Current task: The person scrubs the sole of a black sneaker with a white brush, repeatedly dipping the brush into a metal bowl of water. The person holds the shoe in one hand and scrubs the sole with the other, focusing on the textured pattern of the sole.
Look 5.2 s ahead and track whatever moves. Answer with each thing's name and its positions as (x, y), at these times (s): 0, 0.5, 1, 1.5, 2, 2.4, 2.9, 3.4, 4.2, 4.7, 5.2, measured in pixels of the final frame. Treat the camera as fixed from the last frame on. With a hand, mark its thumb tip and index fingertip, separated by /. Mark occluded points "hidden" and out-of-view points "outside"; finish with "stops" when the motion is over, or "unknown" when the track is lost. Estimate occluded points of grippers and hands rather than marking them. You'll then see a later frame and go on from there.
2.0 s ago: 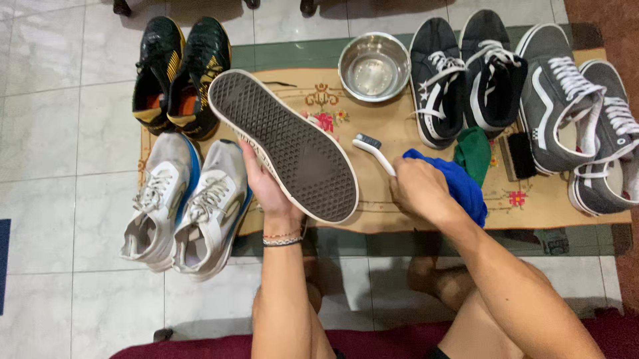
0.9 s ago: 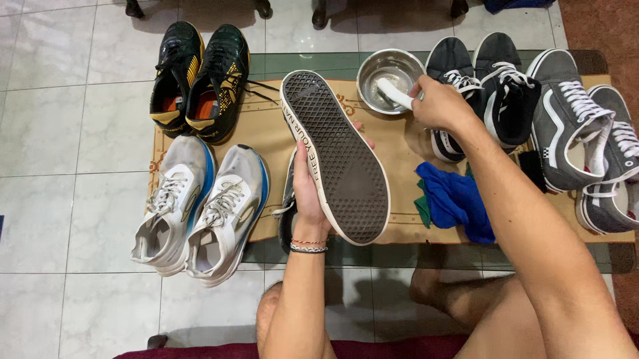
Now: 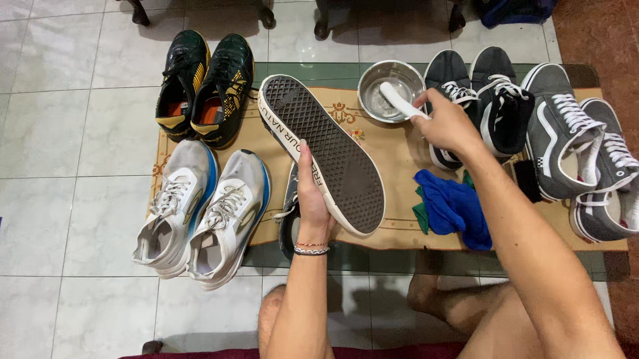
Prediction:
white scrubbing brush: (407, 108) (415, 104) (417, 115) (412, 119) (432, 106) (427, 107) (421, 115) (427, 120) (422, 125) (426, 126) (425, 181)
left hand: (304, 145)/(325, 130) (305, 148)/(308, 132) (317, 144)/(310, 129) (320, 145)/(317, 131) (315, 145)/(323, 132) (305, 142)/(325, 129) (305, 144)/(326, 131) (310, 142)/(329, 132) (319, 142)/(336, 132) (313, 140)/(332, 128) (301, 142)/(321, 126)
right hand: (414, 121)/(414, 107) (420, 126)/(423, 107) (420, 139)/(425, 114) (417, 141)/(420, 120) (429, 130)/(441, 105) (425, 132)/(435, 108) (421, 137)/(425, 120) (431, 141)/(433, 126) (427, 141)/(427, 128) (428, 149)/(425, 137) (425, 175)/(411, 167)

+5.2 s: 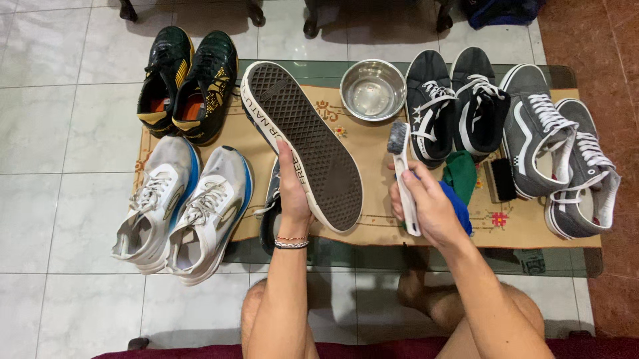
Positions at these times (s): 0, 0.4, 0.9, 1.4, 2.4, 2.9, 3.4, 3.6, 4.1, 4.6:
black sneaker with lettered white sole edge: (303, 146) (315, 149) (318, 149) (316, 151) (301, 148) (277, 145) (303, 156) (295, 154) (316, 158) (310, 156)
white scrubbing brush: (403, 179) (377, 190) (366, 194) (364, 196) (361, 194) (350, 206) (359, 196) (356, 201) (365, 191) (362, 195)
left hand: (280, 140)/(301, 124) (303, 141)/(323, 129) (315, 154)/(304, 128) (315, 155)/(302, 129) (308, 157)/(289, 135) (281, 145)/(260, 127) (309, 156)/(287, 139) (294, 157)/(276, 140) (318, 155)/(298, 137) (314, 148)/(313, 132)
right hand: (403, 173)/(390, 165) (369, 196)/(363, 165) (366, 205)/(356, 179) (363, 206)/(354, 181) (355, 199)/(346, 178) (342, 212)/(331, 190) (352, 202)/(342, 181) (352, 209)/(342, 192) (359, 197)/(351, 175) (362, 203)/(352, 182)

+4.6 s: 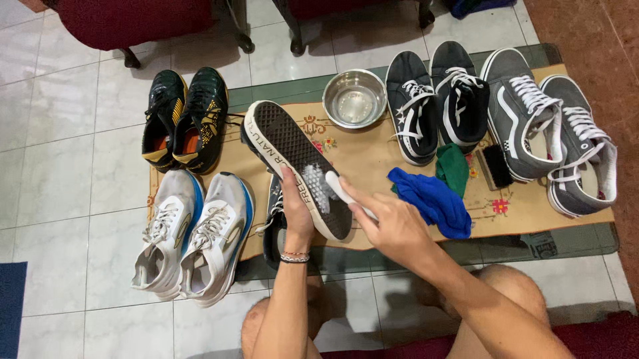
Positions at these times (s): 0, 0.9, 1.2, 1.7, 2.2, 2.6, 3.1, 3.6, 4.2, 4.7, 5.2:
black sneaker with lettered white sole edge: (298, 170) (306, 168) (304, 167) (287, 169) (276, 167) (279, 170) (279, 170) (284, 168) (275, 169) (285, 170) (273, 170)
white scrubbing brush: (352, 199) (365, 189) (362, 191) (347, 209) (351, 200) (342, 214) (342, 211) (350, 203) (343, 222) (341, 209) (338, 215)
left hand: (296, 162)/(299, 146) (296, 175)/(307, 152) (289, 176)/(299, 155) (270, 165)/(273, 146) (255, 161)/(257, 141) (258, 165)/(258, 146) (259, 162)/(259, 146) (269, 165)/(267, 151) (266, 162)/(261, 149) (274, 173)/(282, 158) (257, 171)/(277, 151)
right hand: (352, 208)/(342, 188) (366, 198)/(354, 174) (363, 200)/(352, 183) (348, 217)/(334, 199) (354, 211)/(339, 189) (346, 221)/(330, 203) (345, 220)/(330, 203) (352, 215)/(337, 192) (344, 230)/(329, 207) (343, 217)/(330, 189) (343, 224)/(327, 198)

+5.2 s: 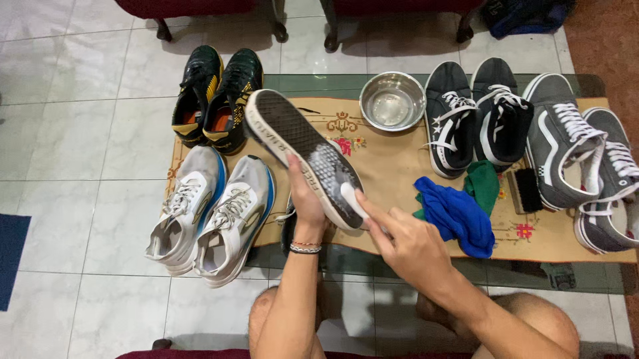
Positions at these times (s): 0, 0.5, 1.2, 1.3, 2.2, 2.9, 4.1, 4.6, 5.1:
black sneaker with lettered white sole edge: (305, 159) (308, 160) (310, 161) (318, 164) (319, 163) (314, 160) (331, 166) stops
white scrubbing brush: (366, 213) (378, 235) (375, 240) (371, 229) (378, 243) (370, 236) (376, 199) (388, 228) (382, 194)
left hand: (289, 158)/(310, 141) (284, 154)/(310, 132) (289, 157)/(317, 138) (300, 159)/(324, 146) (296, 154)/(312, 136) (298, 161)/(322, 141) (313, 158)/(340, 143) (302, 164)/(358, 153) (314, 163)/(362, 147)
right hand: (370, 223)/(358, 195) (380, 246)/(369, 215) (377, 248)/(366, 218) (373, 239)/(363, 207) (382, 252)/(365, 224) (371, 244)/(363, 211) (377, 210)/(365, 181) (393, 240)/(384, 204) (382, 205)/(371, 171)

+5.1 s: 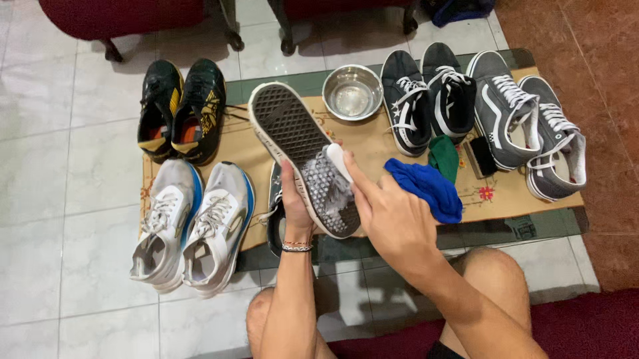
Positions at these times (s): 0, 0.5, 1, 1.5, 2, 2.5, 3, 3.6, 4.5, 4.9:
black sneaker with lettered white sole edge: (305, 160) (310, 161) (306, 160) (313, 162) (307, 160) (311, 164) (316, 164) (315, 163) (329, 171) (325, 173)
white scrubbing brush: (352, 177) (364, 189) (367, 192) (366, 195) (355, 216) (357, 189) (351, 194) (356, 190) (373, 175) (358, 224)
left hand: (286, 160)/(329, 139) (291, 162)/(329, 140) (280, 161)/(335, 145) (289, 161)/(344, 149) (284, 158)/(328, 142) (303, 159)/(329, 141) (294, 160)/(316, 145) (298, 165)/(324, 147) (309, 156)/(342, 151) (305, 150)/(335, 146)
right hand: (354, 188)/(340, 158) (368, 201)/(353, 174) (371, 205)/(360, 169) (370, 206)/(361, 173) (358, 236)/(346, 201) (360, 201)/(347, 176) (356, 206)/(341, 180) (359, 202)/(351, 170) (377, 188)/(366, 157) (365, 237)/(349, 214)

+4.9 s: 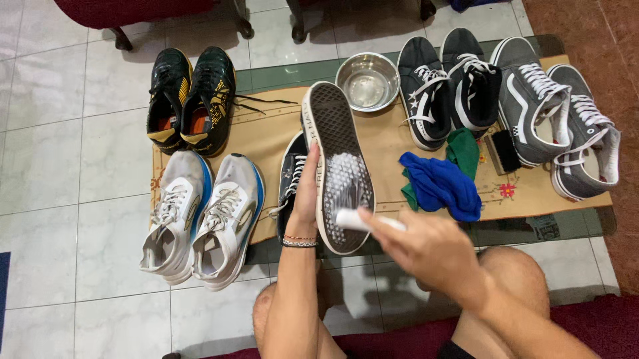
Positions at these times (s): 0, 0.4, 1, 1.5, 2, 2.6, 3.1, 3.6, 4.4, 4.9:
black sneaker with lettered white sole edge: (337, 168) (332, 164) (315, 154) (323, 156) (325, 159) (310, 157) (298, 154) (274, 157) (287, 155) (287, 158)
white scrubbing brush: (371, 222) (374, 231) (374, 185) (375, 176) (375, 168) (375, 200) (372, 223) (367, 192) (372, 200) (372, 203)
left hand: (317, 144)/(348, 139) (307, 143)/(348, 146) (286, 136)/(319, 123) (293, 134)/(330, 125) (296, 137)/(333, 125) (280, 147)/(312, 128) (276, 146)/(289, 130) (252, 150)/(265, 132) (269, 142)/(279, 130) (263, 148)/(281, 130)
right hand: (378, 236)/(362, 211) (380, 248)/(366, 216) (377, 196)/(369, 172) (379, 187)/(370, 165) (375, 180)/(368, 156) (375, 209)/(373, 177) (377, 235)/(366, 205) (370, 202)/(360, 190) (373, 210)/(365, 197) (367, 210)/(359, 197)

